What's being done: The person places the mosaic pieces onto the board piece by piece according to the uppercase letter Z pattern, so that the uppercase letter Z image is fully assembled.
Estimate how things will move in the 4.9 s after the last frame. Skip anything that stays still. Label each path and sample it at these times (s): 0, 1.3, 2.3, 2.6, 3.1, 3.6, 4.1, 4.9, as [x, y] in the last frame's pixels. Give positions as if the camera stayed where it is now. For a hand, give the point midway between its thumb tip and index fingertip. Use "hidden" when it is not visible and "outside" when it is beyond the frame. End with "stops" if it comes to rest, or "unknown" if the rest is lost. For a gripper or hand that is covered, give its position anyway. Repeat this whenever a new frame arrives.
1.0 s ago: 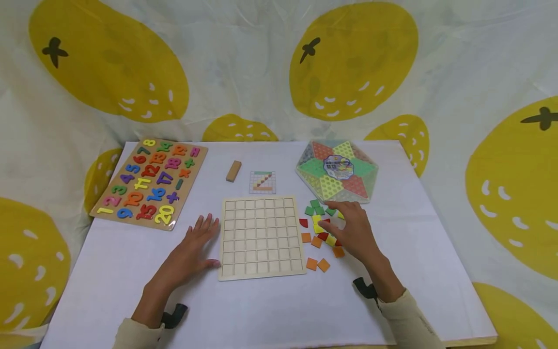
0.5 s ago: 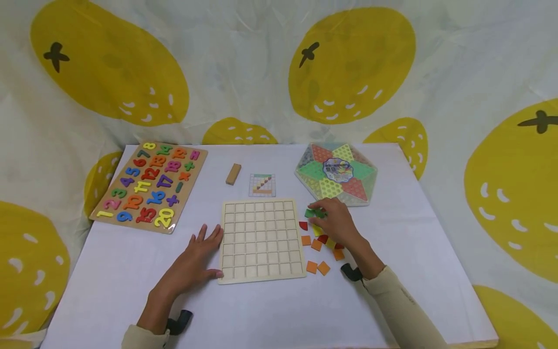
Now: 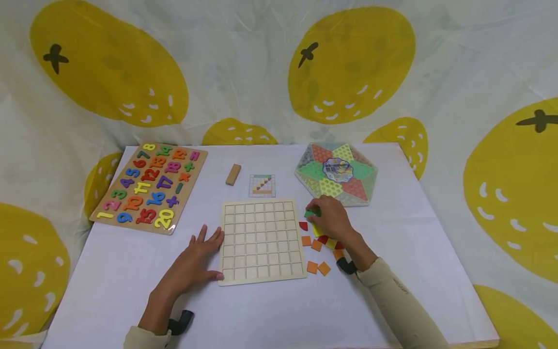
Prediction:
green square tile: [310, 214] [265, 208] [239, 210] stops
green square tile: [315, 206] [315, 206] [315, 206] [315, 206] [315, 206] [315, 206] [312, 203] [291, 207]
right hand: [312, 215] [272, 208] [245, 208] [251, 207] [294, 204] [318, 206] [311, 207] [297, 205]

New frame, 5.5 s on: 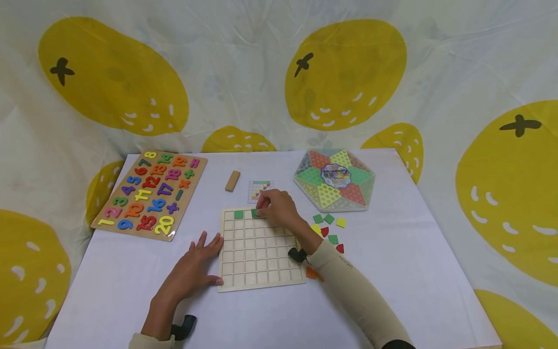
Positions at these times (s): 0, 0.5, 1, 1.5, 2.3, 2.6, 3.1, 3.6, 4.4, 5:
green square tile: [317, 219] [317, 219] [317, 219] [318, 219] [318, 218] [316, 218] [300, 215] [273, 213] [258, 214] [258, 214]
right hand: [262, 212] [255, 213] [259, 213] [287, 211] [322, 220] [319, 220] [306, 215] [279, 212] [264, 213] [282, 210]

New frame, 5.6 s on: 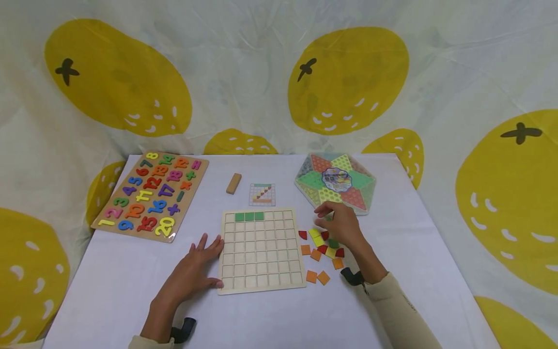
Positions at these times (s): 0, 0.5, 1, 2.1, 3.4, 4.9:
green square tile: [330, 222] [329, 222] [325, 225] [276, 218] [269, 216] [269, 216]
right hand: [321, 218] [337, 223] [332, 226] [282, 215] [291, 212] [332, 237]

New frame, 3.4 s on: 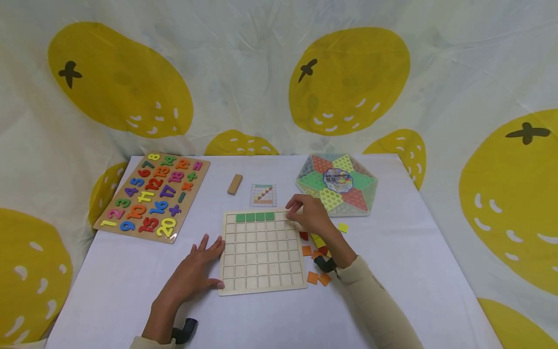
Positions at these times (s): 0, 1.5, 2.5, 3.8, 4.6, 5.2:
green square tile: hidden [328, 237] [286, 218] [279, 216] stops
red quarter-circle tile: [303, 236] [303, 236] [303, 236] [303, 236] [303, 225] [285, 223]
right hand: [292, 213] [333, 238] [292, 217] [302, 223] [308, 230] [289, 223]

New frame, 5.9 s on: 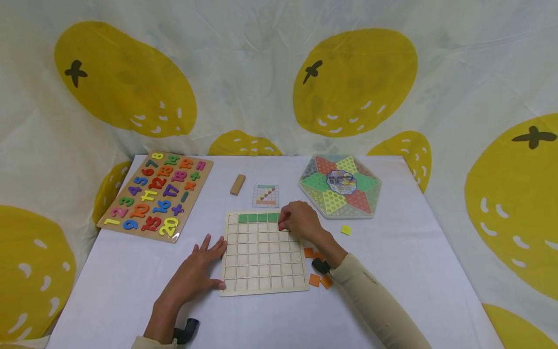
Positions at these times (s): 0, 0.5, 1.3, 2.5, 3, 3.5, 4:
yellow square tile: hidden hidden [317, 235] [289, 227] [277, 227] [273, 227] [272, 227]
right hand: [285, 226] [294, 222] [324, 236] [296, 226] [282, 226] [277, 228] [297, 230]

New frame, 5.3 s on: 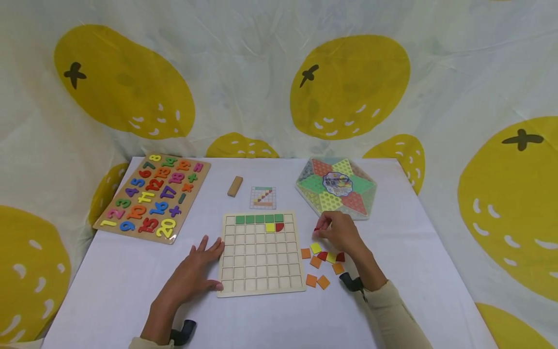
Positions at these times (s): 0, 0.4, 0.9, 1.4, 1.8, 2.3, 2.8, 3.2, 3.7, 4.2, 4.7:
red quarter-circle tile: [317, 230] [291, 230] [270, 235] stops
yellow square tile: [316, 248] [316, 248] hidden hidden hidden hidden [316, 250] [304, 243] [272, 237] [260, 237] [260, 237]
right hand: [321, 233] [297, 231] [276, 234] [274, 239] [289, 231] [317, 245] [322, 252] [309, 242] [279, 239] [267, 237] [277, 236]

